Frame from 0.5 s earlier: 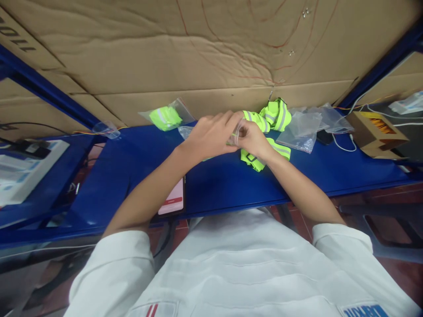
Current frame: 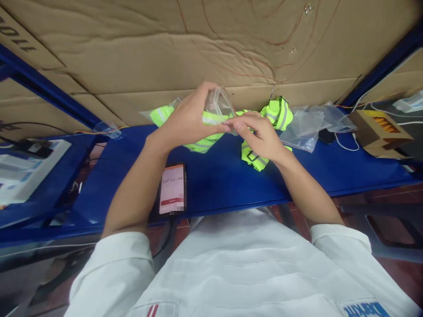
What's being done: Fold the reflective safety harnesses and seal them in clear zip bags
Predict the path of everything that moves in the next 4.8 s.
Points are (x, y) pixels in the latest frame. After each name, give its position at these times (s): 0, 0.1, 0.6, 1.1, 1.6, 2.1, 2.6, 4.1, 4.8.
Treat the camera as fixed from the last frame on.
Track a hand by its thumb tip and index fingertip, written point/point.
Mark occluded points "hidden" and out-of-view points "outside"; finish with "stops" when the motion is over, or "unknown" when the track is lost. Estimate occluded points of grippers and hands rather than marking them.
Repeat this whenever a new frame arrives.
folded neon reflective harness: (209, 132) (212, 134) (209, 151) (224, 151) (224, 150) (220, 151) (219, 150) (218, 154) (217, 157)
clear zip bag: (213, 119) (216, 121) (209, 144) (224, 146) (224, 146) (220, 146) (219, 146) (217, 149) (216, 151)
left hand: (233, 129)/(222, 95) (234, 133)/(223, 100) (223, 131)/(219, 102) (215, 133)/(214, 131) (213, 134)/(207, 130) (211, 133)/(217, 127) (218, 130)/(218, 130) (215, 135)/(216, 130) (201, 135)/(205, 130)
right hand: (231, 127)/(224, 130) (226, 133)/(224, 129) (224, 142)/(216, 145) (237, 137)/(241, 136) (240, 128)/(239, 116) (235, 130)/(240, 128) (233, 128)/(242, 130) (230, 133)/(232, 134) (228, 132)/(232, 135)

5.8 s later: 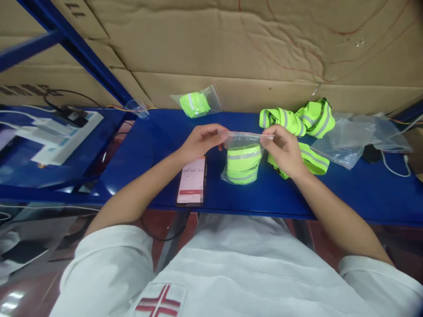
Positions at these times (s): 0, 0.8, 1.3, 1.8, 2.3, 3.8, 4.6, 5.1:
folded neon reflective harness: (243, 165) (240, 176) (240, 180) (244, 182) (243, 186) (241, 188) (238, 180) (225, 149)
clear zip bag: (243, 158) (240, 170) (240, 175) (243, 178) (242, 181) (240, 183) (238, 174) (225, 143)
left hand: (230, 139)/(230, 139) (228, 150)/(223, 150) (228, 155)/(228, 152) (233, 158)/(232, 159) (235, 157)/(230, 157) (237, 160)/(235, 160) (229, 147)/(228, 149) (209, 119)/(210, 119)
right hand: (259, 138)/(261, 142) (250, 150)/(253, 152) (246, 155)/(248, 153) (250, 157)/(252, 157) (248, 160)/(251, 161) (240, 161)/(240, 163) (261, 154)/(258, 155) (250, 124)/(247, 122)

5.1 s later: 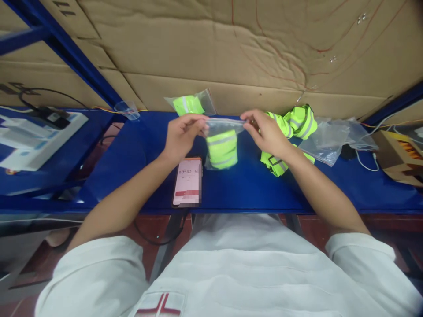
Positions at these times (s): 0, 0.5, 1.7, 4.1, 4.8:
folded neon reflective harness: (222, 149) hidden (205, 120) (215, 125) (215, 125)
clear zip bag: (222, 144) hidden (207, 115) (228, 124) (228, 124)
neon reflective harness with black buckle: (283, 160) (283, 160) (270, 164) (253, 109) (260, 137)
right hand: (245, 125)/(242, 123) (279, 135)/(276, 135) (255, 159)/(257, 149) (274, 93)/(273, 81) (256, 105)/(260, 85)

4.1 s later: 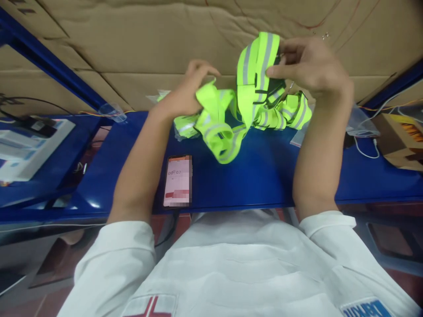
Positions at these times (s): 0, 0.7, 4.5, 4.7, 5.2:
neon reflective harness with black buckle: (237, 101) (243, 132) (241, 125) (229, 124) (225, 118)
right hand: (258, 82)/(257, 68) (236, 96)/(239, 74) (372, 13)/outside (256, 64)/(242, 30) (235, 78)/(232, 31)

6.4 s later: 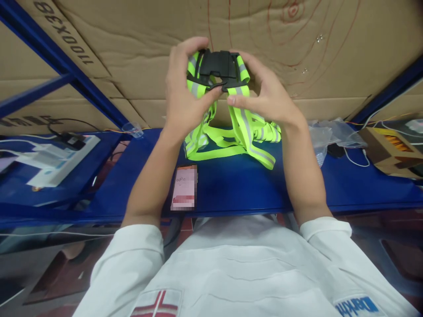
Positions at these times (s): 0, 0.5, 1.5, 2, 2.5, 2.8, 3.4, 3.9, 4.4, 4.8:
neon reflective harness with black buckle: (225, 113) (237, 104) (227, 119) (225, 117) (221, 122) (225, 125) (229, 122) (229, 109) (246, 95) (229, 120)
left hand: (233, 93)/(209, 43) (232, 93)/(223, 62) (235, 88)/(221, 82) (232, 90)/(220, 81) (237, 107)/(229, 84) (242, 110)/(236, 96) (248, 133)/(244, 123) (249, 126)/(247, 113) (252, 137)/(248, 134) (252, 127)/(245, 131)
right hand: (228, 99)/(223, 60) (243, 45)/(237, 47) unknown

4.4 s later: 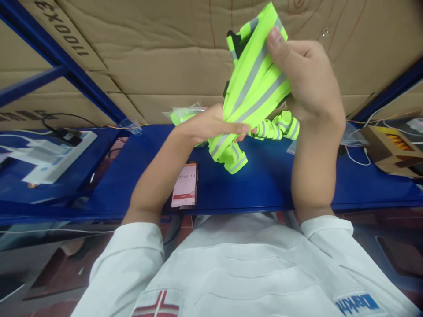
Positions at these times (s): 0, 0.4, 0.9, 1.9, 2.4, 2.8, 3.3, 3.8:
neon reflective harness with black buckle: (250, 90) (232, 116) (232, 105) (232, 113) (234, 107) (228, 109) (235, 100) (242, 96)
left hand: (255, 134)/(250, 131) (256, 124)/(247, 128) (246, 113)/(251, 119) (247, 139)/(250, 135) (249, 129)/(244, 119) (253, 123)/(242, 107) (245, 136)/(246, 122) (236, 110)/(239, 117)
right hand: (254, 37)/(262, 78) (228, 69)/(241, 106) (227, 103)/(224, 71) (219, 101)/(230, 85) (227, 72)/(237, 81) (220, 120)/(219, 88) (224, 82)/(234, 78) (241, 77)/(247, 66)

